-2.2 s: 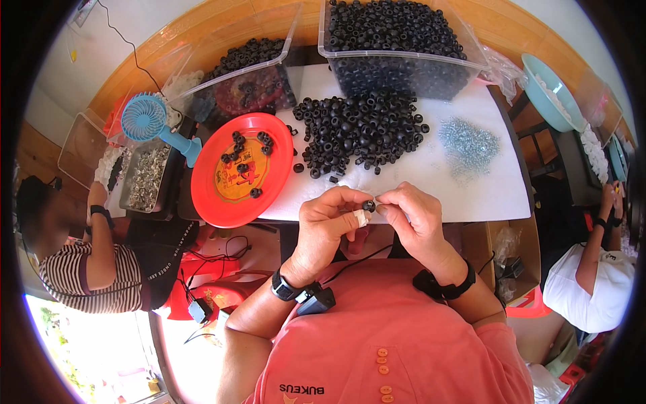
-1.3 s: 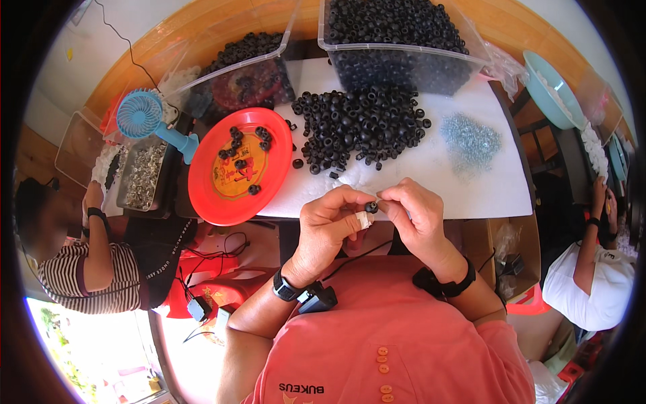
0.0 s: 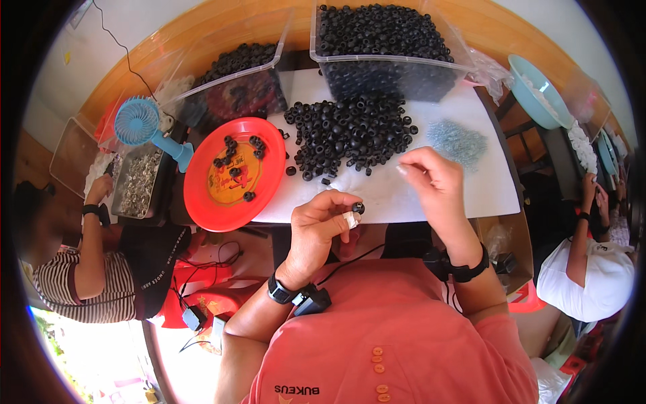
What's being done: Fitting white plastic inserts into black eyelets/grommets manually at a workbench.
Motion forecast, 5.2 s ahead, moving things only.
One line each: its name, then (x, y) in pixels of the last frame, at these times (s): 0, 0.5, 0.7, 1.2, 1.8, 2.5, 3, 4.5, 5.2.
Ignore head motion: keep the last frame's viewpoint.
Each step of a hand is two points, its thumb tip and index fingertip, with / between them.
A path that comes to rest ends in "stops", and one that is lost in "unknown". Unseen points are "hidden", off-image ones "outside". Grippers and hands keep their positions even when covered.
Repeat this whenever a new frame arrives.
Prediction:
small black plastic insert: hidden (362, 169) (361, 170) (374, 187) (371, 188) (368, 189) (364, 195) (360, 204) (363, 207)
right hand: (401, 167)/(404, 163) (369, 175)/(375, 170) (370, 177)/(373, 171) (388, 192)/(387, 186) (375, 192)/(374, 186) (371, 192)/(375, 189) (369, 195)/(373, 190) (367, 204)/(369, 200) (378, 208)/(370, 201)

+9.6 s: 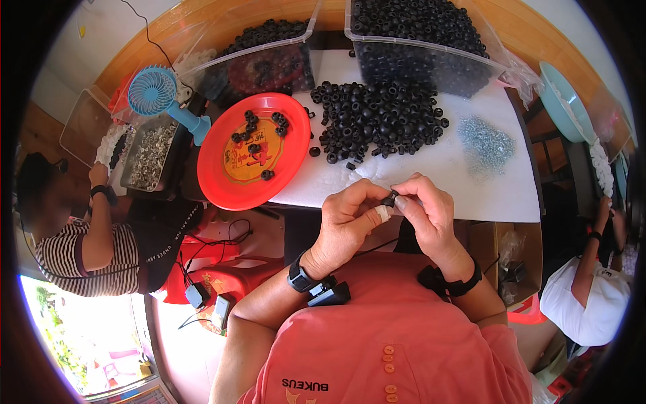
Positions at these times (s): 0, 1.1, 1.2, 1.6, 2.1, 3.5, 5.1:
black round plastic grommet: (388, 201) (386, 201) (387, 202) (385, 202) (381, 199) (392, 182) (388, 190)
small black plastic insert: (394, 194) (393, 193) (393, 194) (390, 194) (386, 192) (396, 177) hidden
left hand: (388, 211)/(390, 196) (385, 213)/(386, 199) (385, 214)/(385, 199) (382, 214)/(384, 198) (378, 206)/(379, 192) (386, 185)/(391, 174) (387, 189)/(389, 182)
right hand: (400, 198)/(397, 193) (399, 197)/(398, 195) (399, 197)/(398, 195) (399, 198)/(397, 195) (395, 197)/(394, 195) (401, 176)/(412, 175) (395, 180)/(400, 177)

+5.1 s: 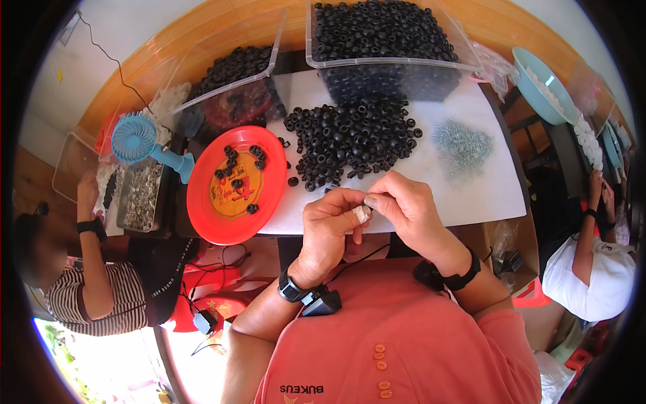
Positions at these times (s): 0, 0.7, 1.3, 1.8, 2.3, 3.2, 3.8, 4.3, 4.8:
black round plastic grommet: (366, 209) (370, 208) (372, 207) (371, 208) (370, 208) (369, 208) (371, 207) (376, 219) (272, 188)
left hand: (367, 208)/(368, 200) (368, 214)/(369, 203) (371, 214)/(371, 205) (369, 213)/(368, 204) (366, 212)/(367, 202) (366, 209)/(368, 204) (367, 208)/(370, 200) (372, 216)/(375, 221) (270, 193)/(272, 190)
right hand: (372, 199)/(376, 197) (389, 203)/(379, 197) (380, 202)/(380, 203) (379, 206)/(375, 200) (382, 205)/(380, 200) (380, 210)/(386, 207) (365, 211)/(379, 208) (365, 224)/(383, 215) (411, 208)/(418, 203)

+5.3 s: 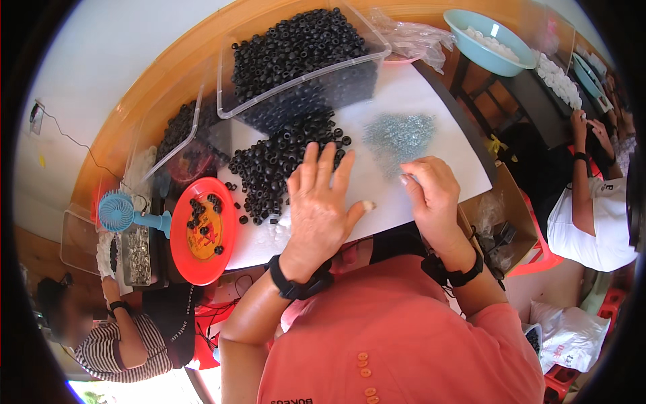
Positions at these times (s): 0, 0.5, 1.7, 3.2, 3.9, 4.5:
left hand: (366, 204)/(353, 154) (385, 216)/(384, 177) (305, 197)/(310, 188) (320, 218)/(323, 216) (284, 174)/(287, 166) (310, 224)/(313, 216)
right hand: (408, 177)/(408, 168) (405, 185)/(406, 178) (402, 177)/(409, 183) (329, 221)/(324, 215) (350, 210)/(356, 208) (352, 214)/(356, 212)

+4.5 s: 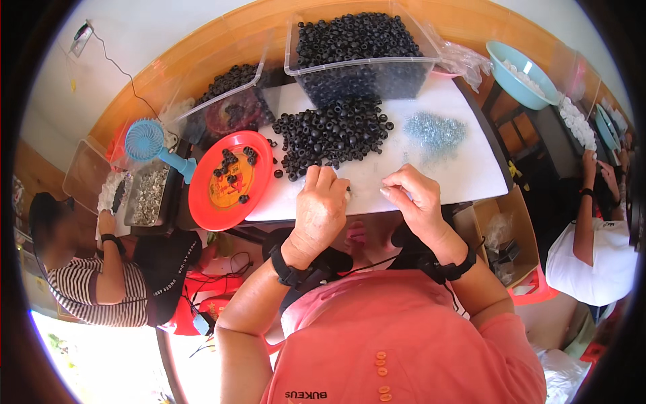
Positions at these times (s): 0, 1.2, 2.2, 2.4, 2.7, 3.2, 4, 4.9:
small black plastic insert: hidden hidden hidden hidden hidden hidden (376, 183) (350, 185)
right hand: (384, 189)/(389, 187) (393, 147)/(390, 144) (387, 161)/(385, 159) (387, 161)/(385, 159) (385, 162)/(380, 159) (385, 159)/(381, 156) (380, 185)/(381, 184) (351, 183)/(356, 182)

